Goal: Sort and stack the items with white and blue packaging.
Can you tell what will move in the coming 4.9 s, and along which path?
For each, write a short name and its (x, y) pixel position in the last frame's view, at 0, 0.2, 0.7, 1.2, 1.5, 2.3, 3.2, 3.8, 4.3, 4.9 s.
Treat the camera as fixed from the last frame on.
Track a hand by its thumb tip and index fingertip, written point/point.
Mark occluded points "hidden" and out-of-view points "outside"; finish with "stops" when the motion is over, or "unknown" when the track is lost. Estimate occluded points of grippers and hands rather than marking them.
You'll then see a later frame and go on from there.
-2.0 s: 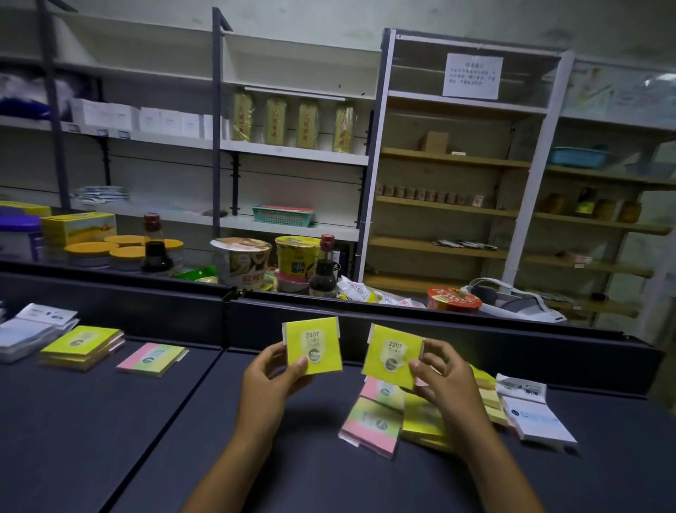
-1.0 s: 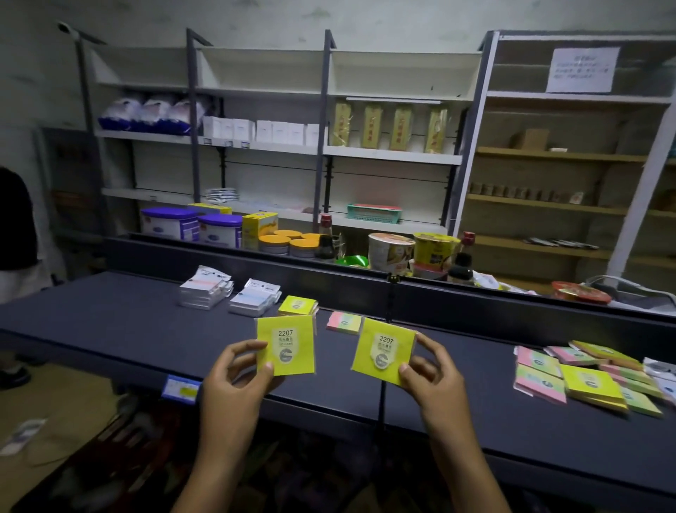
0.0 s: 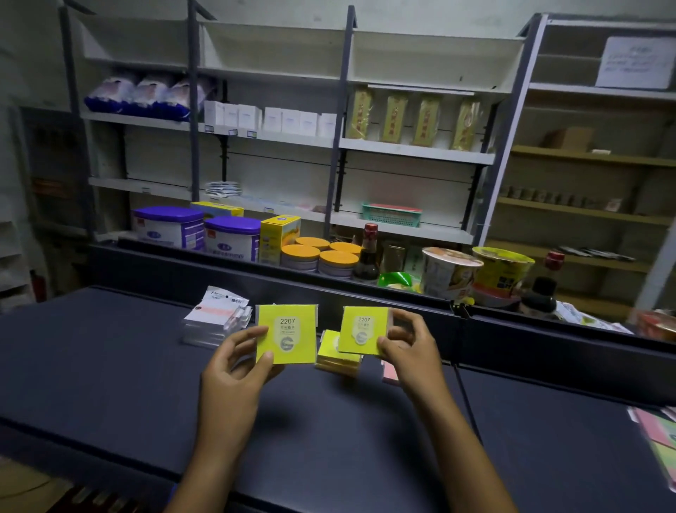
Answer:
yellow sticky note pack: (287, 333) (284, 324) (275, 319) (301, 311) (338, 319) (342, 337) stops
yellow sticky note pack: (363, 330) (349, 327) (338, 337) (339, 340) hidden hidden hidden hidden hidden hidden
left hand: (270, 354)/(269, 331) (264, 340)/(263, 317) (254, 333)/(254, 311) (279, 322)/(281, 301) (323, 321)/(323, 304) (331, 332)/(329, 318) outside/(670, 512) outside outside outside
right hand: (380, 340)/(388, 314) (364, 336)/(372, 307) (358, 340)/(347, 334) (371, 338)/(374, 324) (385, 330)/(396, 321) (400, 349)/(411, 340) outside outside outside outside

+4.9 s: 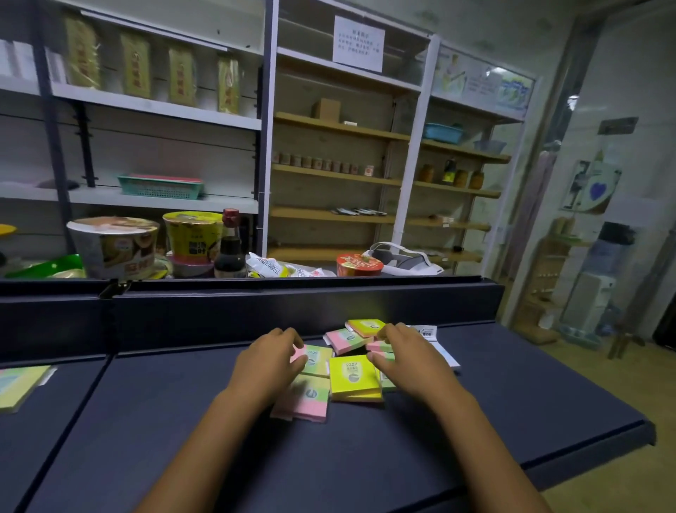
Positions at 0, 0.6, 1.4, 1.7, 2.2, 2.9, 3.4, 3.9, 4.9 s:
pink, green and yellow sticky note pack: (314, 360) (312, 359) (307, 320) (309, 314) (306, 311) (275, 319) (46, 454) hidden outside
yellow sticky note pack: (368, 327) (368, 327) (368, 327) (369, 327) (367, 321) (342, 313) (247, 380) outside (43, 294)
left hand: (307, 350)/(303, 339) (312, 354)/(295, 336) (300, 317)/(289, 302) (299, 320)/(289, 297) (296, 320)/(286, 295) (266, 343)/(248, 302) (27, 491)/outside unknown
right hand: (368, 349)/(378, 337) (345, 310)/(349, 299) (379, 305)/(377, 302) (369, 320)/(381, 314) (363, 322)/(375, 303) (356, 329)/(361, 291) (265, 409)/(275, 353) outside/(58, 479) (61, 317)/(75, 264)

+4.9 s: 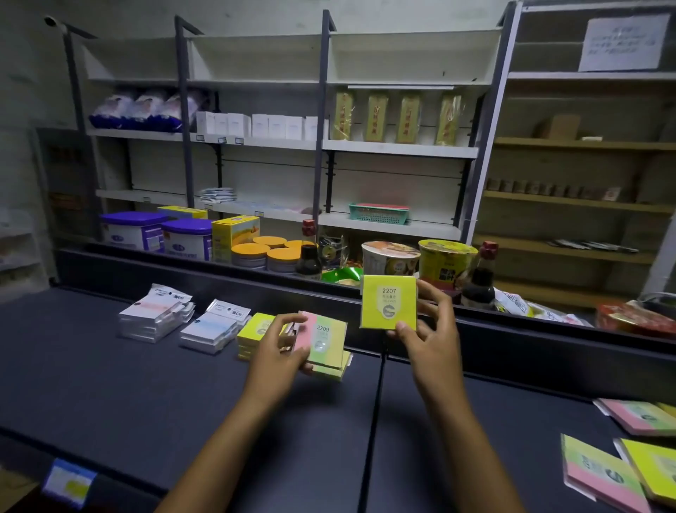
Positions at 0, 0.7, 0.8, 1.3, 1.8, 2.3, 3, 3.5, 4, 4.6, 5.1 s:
pink, green and yellow sticky note pack: (320, 340) (332, 355) stops
yellow sticky note pack: (389, 303) (372, 297) (370, 301) (343, 301) (270, 299) (258, 317) (263, 322) stops
left hand: (301, 353)/(307, 324) (314, 349)/(321, 341) (313, 352)/(321, 342) (281, 318)/(280, 310) (225, 316)/(218, 309) (221, 310)/(219, 304) (247, 310)/(245, 300) (390, 367)/(386, 346) outside/(665, 476) outside/(670, 423) (666, 420)/(637, 398)
right hand: (399, 323)/(414, 283) (380, 315)/(394, 280) (379, 318)/(390, 283) (351, 318)/(356, 289) (275, 311)/(283, 287) (262, 322)/(271, 303) (299, 345)/(311, 327) (466, 413)/(487, 395) outside outside outside

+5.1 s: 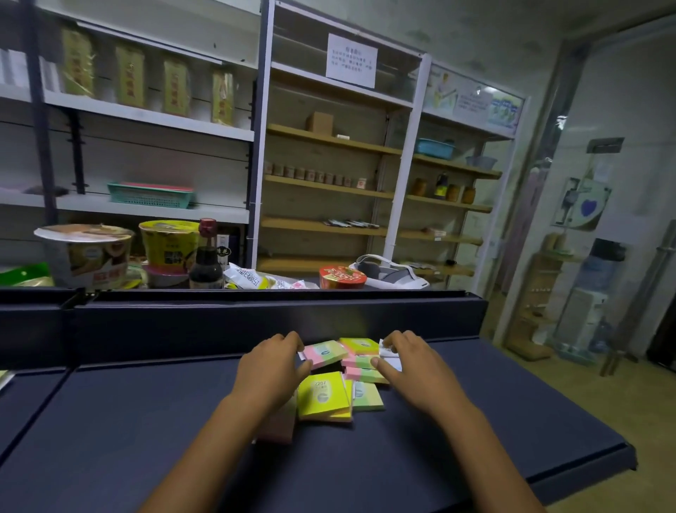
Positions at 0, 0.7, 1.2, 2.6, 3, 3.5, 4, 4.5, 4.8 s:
pink, green and yellow sticky note pack: (324, 352) (324, 352) (325, 352) (323, 303) (317, 306) (289, 341) outside hidden hidden
yellow sticky note pack: (360, 346) (360, 346) (360, 346) (359, 341) (361, 329) (356, 342) (305, 428) outside outside
left hand: (313, 355)/(303, 342) (323, 353)/(296, 344) (327, 347)/(297, 347) (315, 315)/(316, 310) (309, 319)/(310, 314) (279, 364)/(273, 351) outside unknown
right hand: (373, 355)/(382, 342) (365, 324)/(368, 314) (364, 323)/(365, 314) (360, 339)/(368, 322) (362, 337)/(375, 311) (372, 363)/(382, 330) (331, 479)/(346, 418) outside outside

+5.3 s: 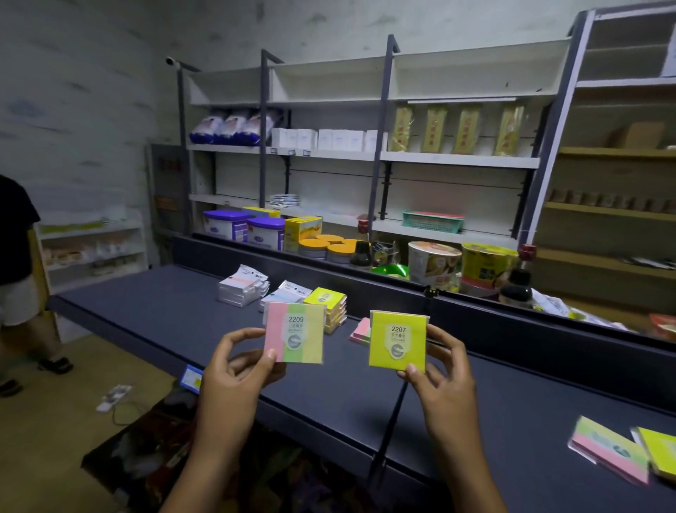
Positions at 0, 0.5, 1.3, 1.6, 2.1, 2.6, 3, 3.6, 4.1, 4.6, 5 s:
pink, green and yellow sticky note pack: (294, 333) (276, 300) (272, 291) (273, 288) (327, 284) (380, 321) (381, 329) (374, 325) stops
yellow sticky note pack: (398, 341) (361, 309) (325, 291) (327, 296) (324, 296) (324, 296) (324, 296) (324, 296) (324, 296) (324, 296) hidden
left hand: (275, 350)/(267, 333) (249, 305)/(245, 293) (243, 292)/(240, 281) (244, 289)/(242, 278) (299, 285)/(295, 274) (355, 314)/(362, 308) (362, 316)/(365, 315) (382, 327)/(386, 322) (446, 370)/(448, 350) (638, 504)/(625, 461) outside
right hand: (409, 369)/(423, 329) (361, 328)/(377, 296) (322, 295)/(333, 278) (325, 298)/(336, 289) (370, 300)/(384, 288) (404, 306)/(419, 298) (400, 308)/(413, 301) (414, 338)/(431, 328) (493, 399)/(521, 388) outside outside

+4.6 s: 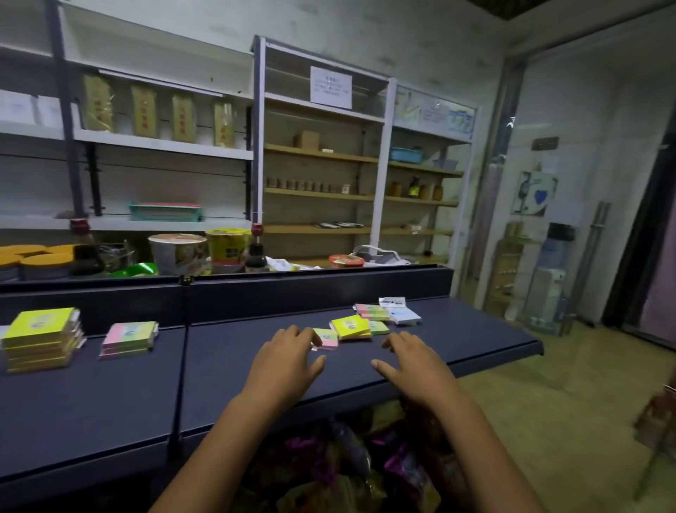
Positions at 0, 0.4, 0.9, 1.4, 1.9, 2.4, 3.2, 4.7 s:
pink, green and yellow sticky note pack: (372, 310) (372, 310) (372, 310) (372, 310) (369, 307) (369, 281) (377, 267) (323, 323)
white and blue note pack: (400, 312) (400, 312) (400, 312) (400, 312) (400, 312) (400, 312) (398, 314) (377, 319)
left hand: (327, 349)/(321, 333) (363, 330)/(355, 318) (370, 302)/(363, 294) (373, 296)/(362, 292) (373, 300)/(358, 298) (369, 278)/(361, 269) (377, 273)/(368, 258) (322, 336)/(314, 323)
right hand: (372, 356)/(381, 340) (404, 338)/(412, 325) (406, 309)/(411, 302) (406, 296)/(409, 291) (406, 293)/(406, 287) (401, 289)/(400, 283) (414, 320)/(403, 299) (394, 339)/(399, 300)

